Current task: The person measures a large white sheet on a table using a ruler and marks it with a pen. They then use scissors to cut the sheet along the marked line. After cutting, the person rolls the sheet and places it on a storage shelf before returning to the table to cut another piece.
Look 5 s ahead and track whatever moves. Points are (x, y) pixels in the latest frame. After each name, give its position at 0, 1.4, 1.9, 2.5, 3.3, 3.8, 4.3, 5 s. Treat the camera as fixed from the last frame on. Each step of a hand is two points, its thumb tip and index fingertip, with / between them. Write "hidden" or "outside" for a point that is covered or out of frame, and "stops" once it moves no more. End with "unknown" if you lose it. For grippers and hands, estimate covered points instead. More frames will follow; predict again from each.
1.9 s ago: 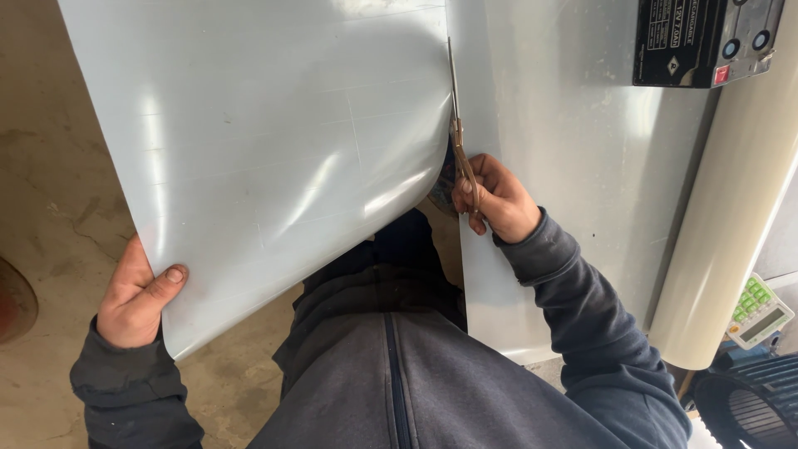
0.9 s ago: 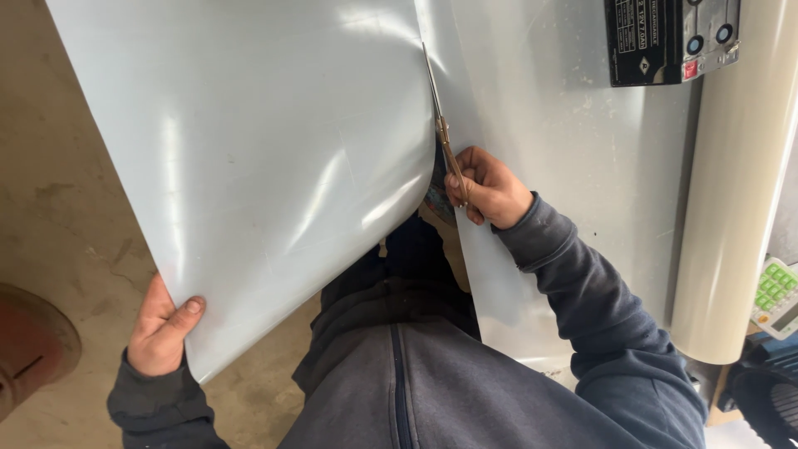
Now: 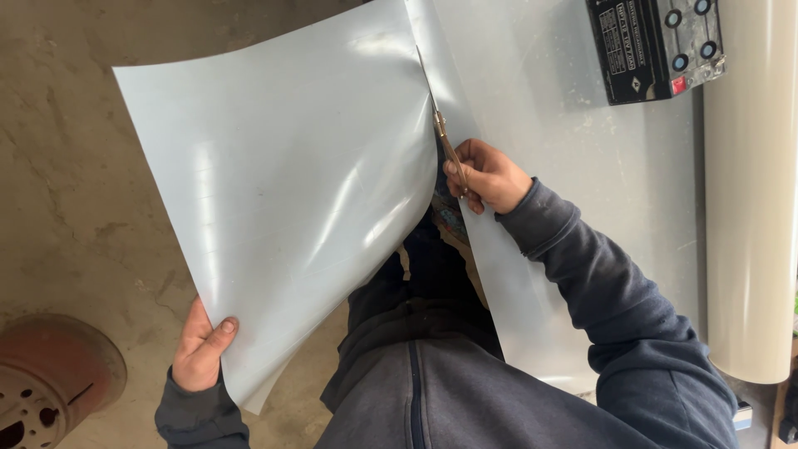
cut white plastic sheet: (287, 181) (288, 181) (287, 180) (288, 182) (227, 210) (76, 250) outside outside
brass-handled scissors: (440, 125) (429, 94) (431, 84) (428, 74) (419, 226) (437, 214) (305, 308) (354, 305)
left hand: (231, 321)/(229, 282) (230, 323)/(228, 284) (229, 323)/(227, 284) (229, 322)/(227, 282) (203, 304)/(188, 270) (61, 348)/(39, 330) outside outside
right hand: (449, 165)/(453, 172) (440, 129)/(441, 141) (440, 119)/(441, 132) (439, 108)/(439, 123) (440, 268)/(446, 250) (437, 259)/(446, 247) (327, 329)/(336, 318) (349, 327)/(360, 322)

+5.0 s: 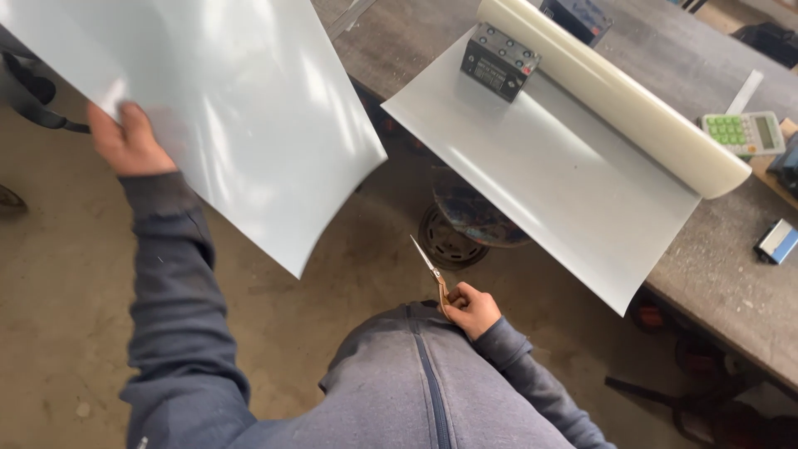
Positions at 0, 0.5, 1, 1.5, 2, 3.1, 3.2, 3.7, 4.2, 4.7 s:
cut white plastic sheet: (212, 94) (247, 18) (298, 7) (318, 16) outside stops
brass-handled scissors: (438, 276) (438, 221) (398, 177) (487, 142) (694, 242) (712, 214) stops
roll of white plastic sheeting: (611, 94) (611, 94) (611, 94) (611, 94) (611, 94) (611, 94) (611, 94) (589, 77) (581, 70) (571, 70)
black battery with round blue caps: (500, 61) (500, 61) (500, 61) (500, 61) (500, 61) (466, 26) outside outside outside outside
left hand: (128, 104)/(110, 74) outside (226, 1)/outside (243, 17)/(255, 45) (376, 36)/(372, 33) (463, 23)/outside outside outside (534, 37)/(568, 0) (504, 74)/(539, 37)
right hand: (444, 308)/(450, 303) (443, 259)/(450, 252) (398, 221)/(407, 210) (462, 181)/(469, 180) (662, 259)/(673, 275) (498, 165)/(531, 153) (500, 161)/(533, 151) (517, 137)/(551, 127) (522, 113)/(564, 75) (512, 121)/(557, 82)

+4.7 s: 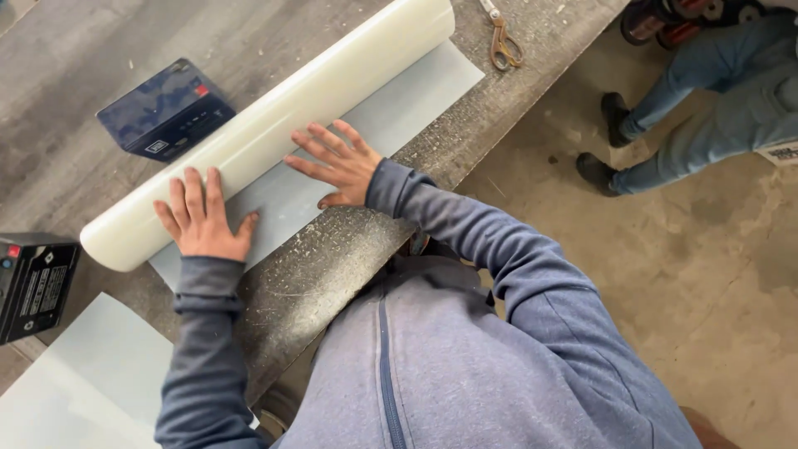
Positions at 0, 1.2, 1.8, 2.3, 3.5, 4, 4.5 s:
roll of white plastic sheeting: (268, 135) (336, 243) outside outside outside outside outside
left hand: (257, 218)/(213, 172) (213, 420)/(211, 423) outside outside outside unknown
right hand: (319, 209)/(285, 158) (471, 36)/(461, 46) (403, 270)/(384, 257) outside outside outside outside

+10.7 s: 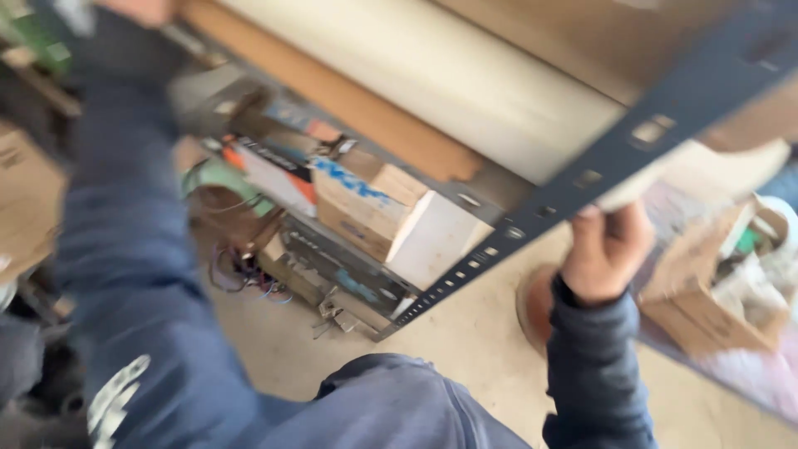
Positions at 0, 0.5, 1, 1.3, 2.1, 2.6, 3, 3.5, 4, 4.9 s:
roll of white plastic sheeting: (436, 75) (396, 87) (313, 100) (313, 100) hidden hidden hidden hidden hidden hidden
right hand: (591, 201)/(586, 187) (624, 227)/(631, 195) (669, 308)/(642, 304) (567, 354)/(561, 360) (564, 330)/(556, 328) (580, 243)/(573, 244) (598, 174)/(590, 177) (629, 55)/(623, 59) (623, 27)/(617, 32) outside

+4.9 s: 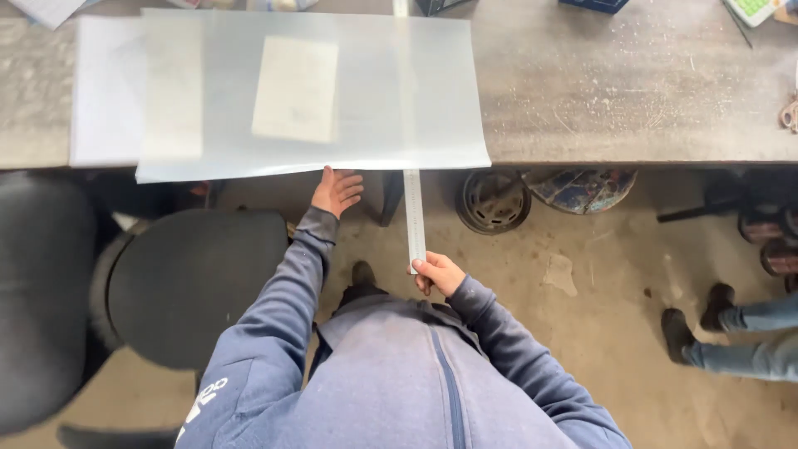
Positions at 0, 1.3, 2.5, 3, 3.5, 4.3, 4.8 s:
cut white plastic sheet: (312, 94) (650, 110) (599, 121) (658, 113) (622, 146) (633, 156) (635, 154)
brass-handled scissors: (789, 112) (789, 112) (796, 92) (797, 142) (610, 245) (592, 219) (593, 218)
long metal ruler: (409, 137) (525, 163) stops
left hand: (326, 171)/(351, 176) (461, 187)/(465, 185) (548, 201)/(542, 200) (567, 185)/(561, 187) (570, 202)/(568, 207) stops
right hand: (415, 262)/(411, 274) (647, 189)/(634, 193) (777, 123)/(785, 120) outside (616, 287)/(619, 283) (589, 250)/(585, 254) (589, 249)/(584, 251)

